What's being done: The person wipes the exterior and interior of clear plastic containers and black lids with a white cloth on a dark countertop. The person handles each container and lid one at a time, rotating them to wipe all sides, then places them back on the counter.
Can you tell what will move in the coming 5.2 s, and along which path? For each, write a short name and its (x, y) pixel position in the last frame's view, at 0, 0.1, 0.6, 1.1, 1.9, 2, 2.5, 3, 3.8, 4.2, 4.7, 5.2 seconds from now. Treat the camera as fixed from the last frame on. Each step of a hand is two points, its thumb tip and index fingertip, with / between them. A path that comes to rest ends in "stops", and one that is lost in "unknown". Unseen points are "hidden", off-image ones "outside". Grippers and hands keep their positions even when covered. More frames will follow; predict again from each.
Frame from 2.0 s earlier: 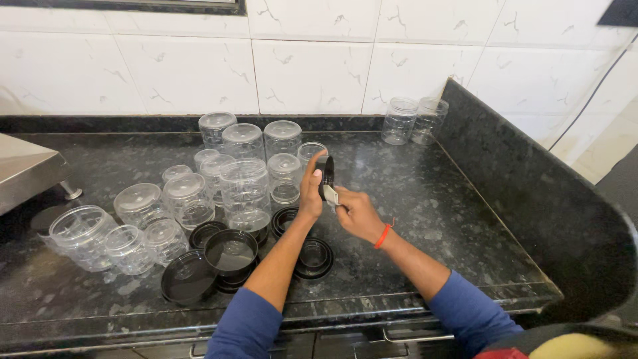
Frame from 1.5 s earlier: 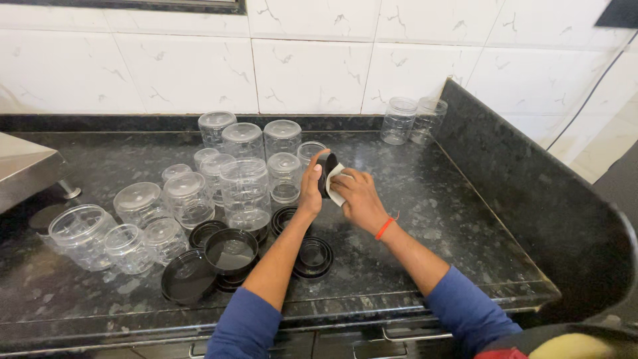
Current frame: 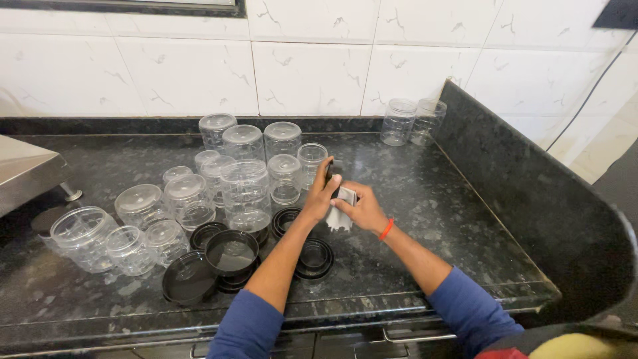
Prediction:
round black lid: (331, 179) (330, 182) (323, 174) (333, 177) (320, 176) (321, 178) (331, 179) (318, 181) (330, 178) (319, 177) (333, 183) (324, 181)
white cloth: (341, 211) (340, 210) (328, 210) (342, 205) (326, 212) (328, 197) (340, 209) (329, 177) (319, 198) (322, 186) (326, 187) (332, 188)
left hand: (336, 177)/(330, 158) (329, 173)/(330, 160) (311, 166)/(329, 170) (324, 170)/(329, 162) (309, 165)/(328, 167) (310, 164)/(328, 167) (328, 172)/(328, 160) (305, 162)/(324, 166) (310, 162)/(334, 163) (303, 160)/(329, 159) (317, 165)/(343, 171) (312, 163)/(330, 160)
right hand: (333, 203)/(333, 194) (333, 207)/(329, 197) (331, 215)/(323, 193) (332, 201)/(337, 195) (329, 216)/(323, 196) (331, 215)/(324, 198) (332, 203)/(334, 197) (338, 210)/(328, 185) (318, 231)/(314, 186) (330, 207)/(322, 185) (340, 204)/(319, 189) (339, 204)/(327, 193)

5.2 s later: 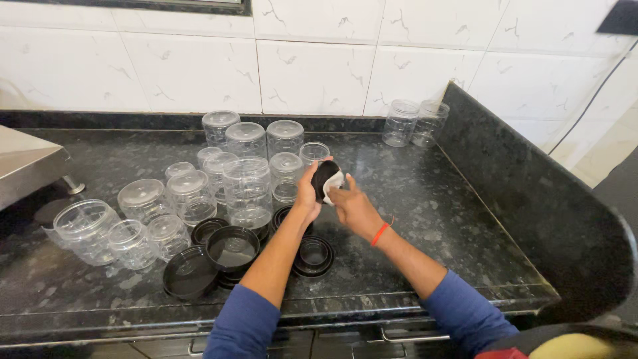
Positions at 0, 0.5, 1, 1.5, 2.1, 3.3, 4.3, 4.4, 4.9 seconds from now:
round black lid: (325, 179) (334, 180) (329, 178) (331, 180) (337, 171) (325, 179) (335, 173) (338, 170) (349, 178)
white cloth: (333, 186) (327, 189) (330, 193) (346, 198) (363, 188) (339, 168) (349, 167) (355, 183) (370, 173)
left hand: (314, 161)/(331, 158) (320, 162)/(343, 165) (321, 164)/(330, 157) (328, 173)/(332, 156) (337, 176)/(326, 156) (327, 167)/(333, 178) (320, 163)/(334, 170) (317, 163)/(334, 168) (331, 168)/(344, 181)
right hand: (340, 203)/(328, 191) (339, 198)/(325, 182) (340, 201)/(331, 196) (340, 188)/(338, 194) (363, 172)/(354, 172) (350, 189)/(339, 169) (354, 182)/(352, 160) (354, 179)/(356, 161) (366, 175)/(367, 163)

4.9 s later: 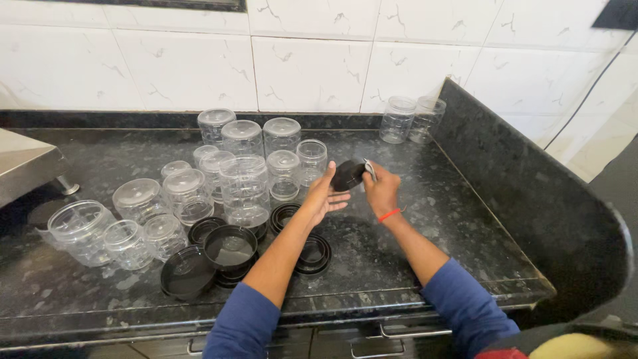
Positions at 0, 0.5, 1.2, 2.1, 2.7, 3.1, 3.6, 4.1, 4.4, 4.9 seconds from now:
round black lid: (348, 176) (328, 181) (339, 173) (347, 173) (331, 183) (344, 173) (346, 173) (317, 174) (326, 180) (327, 178)
white cloth: (369, 170) (339, 163) (350, 162) (360, 187) (343, 164) (357, 194) (363, 167) (334, 170) (334, 170) (324, 179)
left hand: (330, 166)/(343, 178) (329, 167)/(331, 176) (330, 165)/(331, 171) (329, 167)/(337, 181) (331, 169)/(329, 174) (323, 164)/(343, 167) (340, 170)/(342, 175) (298, 165)/(320, 161) (315, 166)/(336, 169) (307, 166)/(330, 171)
right hand: (365, 172)/(366, 160) (351, 186)/(336, 167) (359, 179)/(353, 160) (364, 173)/(363, 172) (353, 187)/(338, 167) (356, 173)/(355, 173) (366, 172)/(366, 158) (336, 197)/(328, 174) (337, 194)/(325, 174) (335, 202)/(322, 183)

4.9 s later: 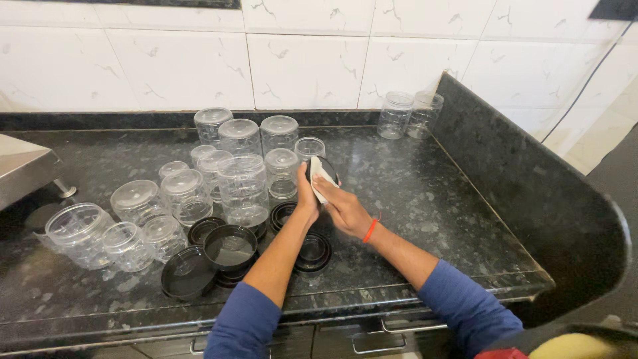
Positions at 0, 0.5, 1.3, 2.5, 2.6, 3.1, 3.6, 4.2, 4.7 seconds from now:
round black lid: (323, 176) (321, 177) (336, 184) (405, 131) (426, 116) (426, 83) (424, 81) (428, 91) (428, 91)
white cloth: (319, 177) (333, 168) (356, 191) (351, 201) (350, 209) (337, 214) (338, 214) (338, 204) (346, 194)
left hand: (302, 164)/(326, 168) (305, 164)/(318, 165) (322, 166)/(333, 167) (350, 183)/(340, 179) (354, 191)/(345, 187) (351, 193)/(341, 191) (350, 193)/(341, 191) (345, 182)/(350, 180) (332, 181)/(334, 171)
right hand: (331, 200)/(317, 181) (337, 187)/(330, 171) (354, 169)/(346, 173) (397, 135)/(400, 129) (414, 121)/(420, 112) (429, 88)/(426, 81) (424, 90)/(427, 84) (361, 140)/(345, 145) (349, 181)/(342, 178)

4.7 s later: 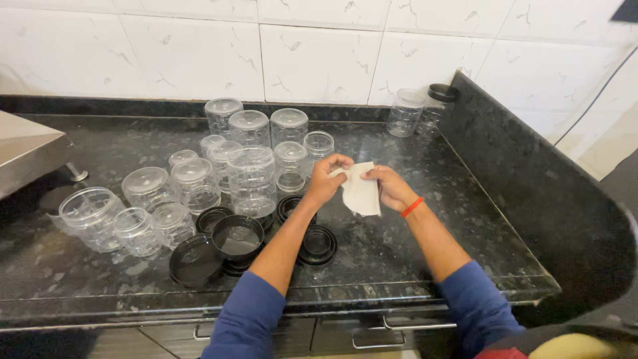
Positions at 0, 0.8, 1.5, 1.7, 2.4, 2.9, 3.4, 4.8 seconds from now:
white cloth: (361, 188) (359, 182) (358, 178) (366, 174) (382, 142) (348, 149) (350, 156) (336, 161)
large clear plastic container: (252, 182) (250, 180) (338, 148) (347, 156) (364, 182) (325, 156) (336, 164) (325, 157)
left hand: (348, 174)/(351, 165) (304, 154)/(283, 135) (333, 143)/(320, 146) (344, 154)/(332, 157) (366, 177)/(356, 162) (325, 147)/(308, 138) (331, 152)/(325, 146) (320, 147)/(313, 144)
right hand: (365, 176)/(358, 172) (367, 171)/(361, 169) (370, 168)/(361, 164) (381, 166)/(370, 159) (395, 155)/(386, 145) (350, 187)/(340, 165) (356, 185)/(344, 165) (343, 193)/(332, 167)

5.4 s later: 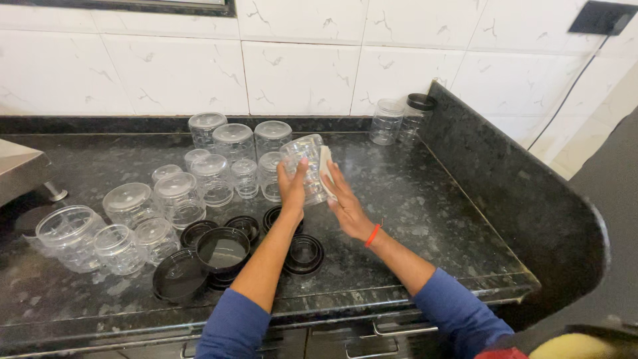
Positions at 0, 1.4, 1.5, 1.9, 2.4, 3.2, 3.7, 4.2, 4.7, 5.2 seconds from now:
white cloth: (326, 168) (330, 167) (327, 168) (353, 162) (324, 169) (348, 171) (330, 163) (339, 165) (322, 181) (323, 196)
large clear plastic container: (306, 170) (307, 170) (310, 171) (330, 182) (312, 172) (323, 173) (316, 175) (319, 173) (313, 168) (319, 172)
left hand: (307, 162)/(295, 158) (303, 164)/(294, 154) (308, 166)/(296, 155) (318, 173)/(315, 157) (313, 165)/(297, 156) (317, 167)/(298, 153) (317, 165)/(299, 148) (315, 161)/(297, 148) (306, 158)/(289, 148) (305, 158)/(304, 150)
right hand: (328, 198)/(322, 172) (333, 193)/(329, 167) (326, 198)/(320, 172) (353, 175)/(348, 161) (308, 216)/(321, 169) (324, 197)/(345, 159) (306, 214)/(324, 163) (323, 191)/(343, 156) (326, 206)/(312, 178) (333, 215)/(311, 197)

